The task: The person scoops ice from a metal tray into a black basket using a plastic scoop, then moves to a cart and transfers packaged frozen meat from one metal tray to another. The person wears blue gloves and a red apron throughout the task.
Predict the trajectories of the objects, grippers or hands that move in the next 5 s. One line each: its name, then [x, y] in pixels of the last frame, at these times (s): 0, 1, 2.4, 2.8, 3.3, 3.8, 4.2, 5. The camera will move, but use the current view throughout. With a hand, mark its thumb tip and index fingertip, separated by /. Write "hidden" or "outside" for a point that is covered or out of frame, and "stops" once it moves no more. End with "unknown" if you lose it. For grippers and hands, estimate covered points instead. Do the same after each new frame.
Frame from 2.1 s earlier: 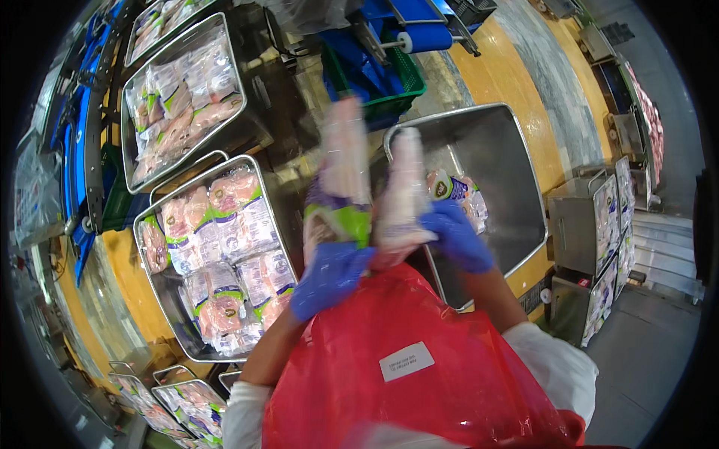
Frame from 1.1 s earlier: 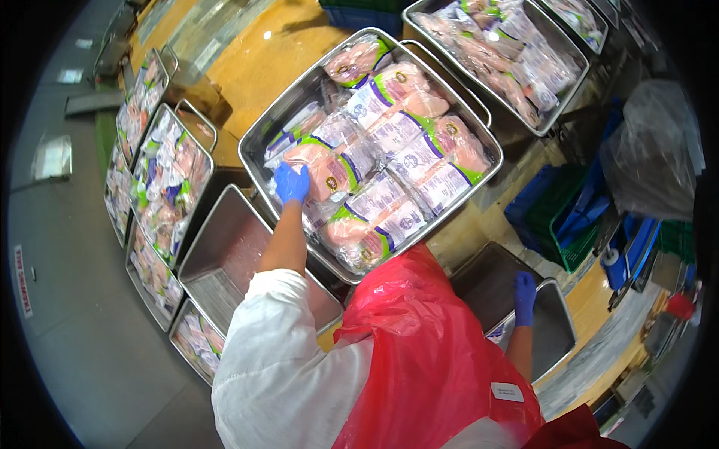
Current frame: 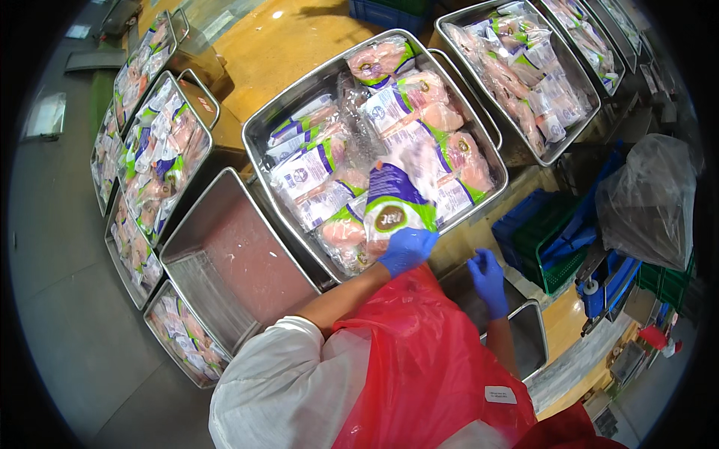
bag of frozen chicken: [395, 211] [448, 215] hidden hidden hidden hidden hidden hidden
bag of frozen chicken: [315, 166] [314, 165] [476, 343] hidden hidden hidden hidden hidden
bag of frozen chicken: [346, 224] [346, 224] [346, 224] [346, 224] [346, 224] [367, 218] [366, 217] [374, 213]
left hand: [433, 241]/[425, 241] [295, 175]/[288, 184] [429, 231]/[426, 229] [313, 228]/[302, 226] [326, 223]/[320, 225] [330, 225]/[330, 229] [335, 229]/[329, 232] [361, 209]/[359, 222]
right hand: [470, 263]/[477, 253] [489, 227]/[477, 225] [430, 352]/[431, 353] [477, 333]/[475, 337] [469, 249]/[473, 247] [438, 212]/[423, 214] [432, 214]/[428, 212] [495, 137]/[495, 136]

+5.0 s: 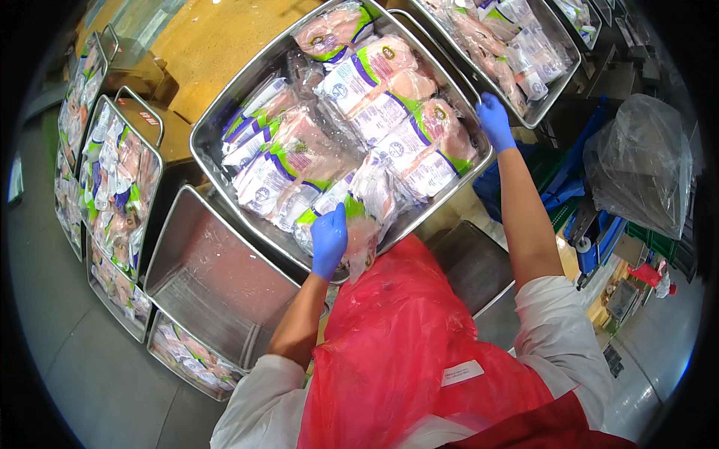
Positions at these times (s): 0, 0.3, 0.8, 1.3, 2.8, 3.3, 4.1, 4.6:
bag of frozen chicken: [354, 208] [335, 198] [336, 189] [341, 188] [472, 323] [480, 314] hidden hidden
bag of frozen chicken: [363, 72] [363, 72] [363, 72] [363, 72] [363, 72] [363, 72] [378, 74] [397, 98]
left hand: [340, 208]/[339, 220] [311, 229]/[314, 242] [321, 213]/[322, 231] [329, 197]/[327, 211] [446, 229]/[440, 224] [298, 161]/[293, 156] [344, 87]/[337, 92] [428, 163]/[421, 170]
right hand: [478, 104]/[477, 102] [453, 141]/[461, 147] [460, 134]/[466, 139] [428, 152]/[435, 155] [442, 310]/[440, 308] [486, 302]/[486, 301] [494, 251]/[495, 247] [403, 125]/[418, 124]

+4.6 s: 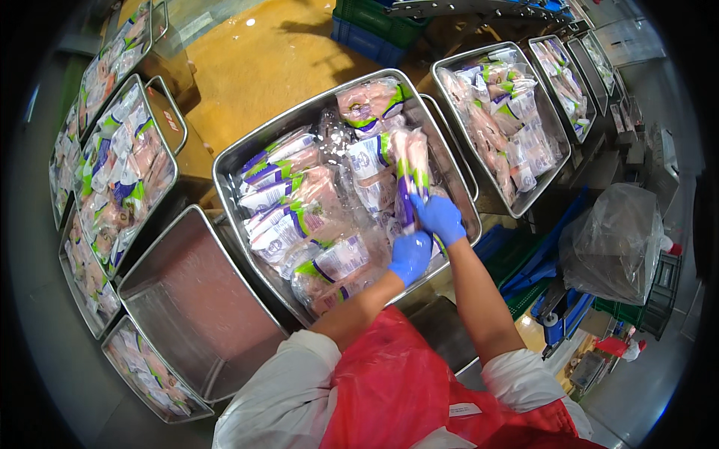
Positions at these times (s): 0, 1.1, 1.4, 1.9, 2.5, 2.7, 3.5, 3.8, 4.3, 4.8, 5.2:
bag of frozen chicken: [411, 180] [425, 287] [450, 291] [432, 278] [495, 380] [492, 410] hidden hidden hidden hidden hidden
bag of frozen chicken: hidden [371, 226] [363, 237] [351, 266] [443, 324] [488, 388] [453, 378] hidden hidden hidden hidden
bag of frozen chicken: hidden [294, 220] [294, 220] [294, 220] [294, 220] [294, 220] [294, 220] [288, 222] [317, 252] [380, 280] [389, 293]
left hand: [427, 241]/[420, 246] [341, 213]/[328, 217] [337, 234]/[321, 237] [342, 281]/[324, 284] [442, 350]/[426, 346] [467, 413]/[463, 406] [299, 245]/[284, 236] [272, 240]/[256, 236] [328, 270]/[324, 274] [326, 270]/[322, 263] [270, 237]/[258, 236]
right hand: [414, 205]/[424, 205] [456, 311]/[457, 308] [472, 307]/[468, 315] [446, 308]/[442, 316] [495, 386]/[489, 385] [476, 421]/[477, 418] [451, 378]/[448, 377] [451, 371]/[446, 371] [459, 330]/[456, 333] [390, 291]/[386, 298] [400, 309]/[394, 322]

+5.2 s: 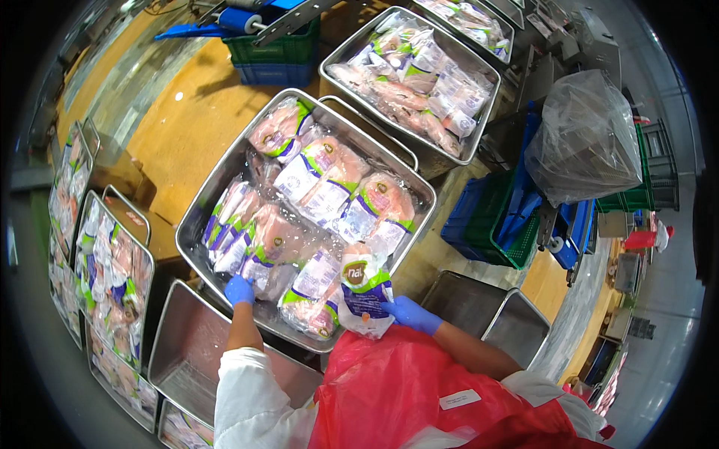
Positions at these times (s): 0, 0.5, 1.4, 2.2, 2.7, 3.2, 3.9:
bag of frozen chicken: [364, 290] [394, 294] [483, 333] hidden hidden hidden hidden
bag of frozen chicken: [256, 247] [269, 254] [493, 342] [487, 348] hidden hidden hidden
bag of frozen chicken: [311, 286] [311, 286] [311, 286] [311, 286] [313, 284] [344, 288] [356, 285]
left hand: [251, 280]/[242, 283] [255, 276]/[245, 288] [482, 363]/[479, 355] [286, 294]/[275, 291] [295, 295]/[291, 301] [383, 289]/[379, 287] [293, 298]/[283, 301]
right hand: [382, 301]/[382, 316] [409, 318]/[404, 328] [494, 351]/[486, 350] [484, 348]/[479, 347] [477, 323]/[474, 324] [375, 285]/[377, 300] [388, 293]/[392, 307]

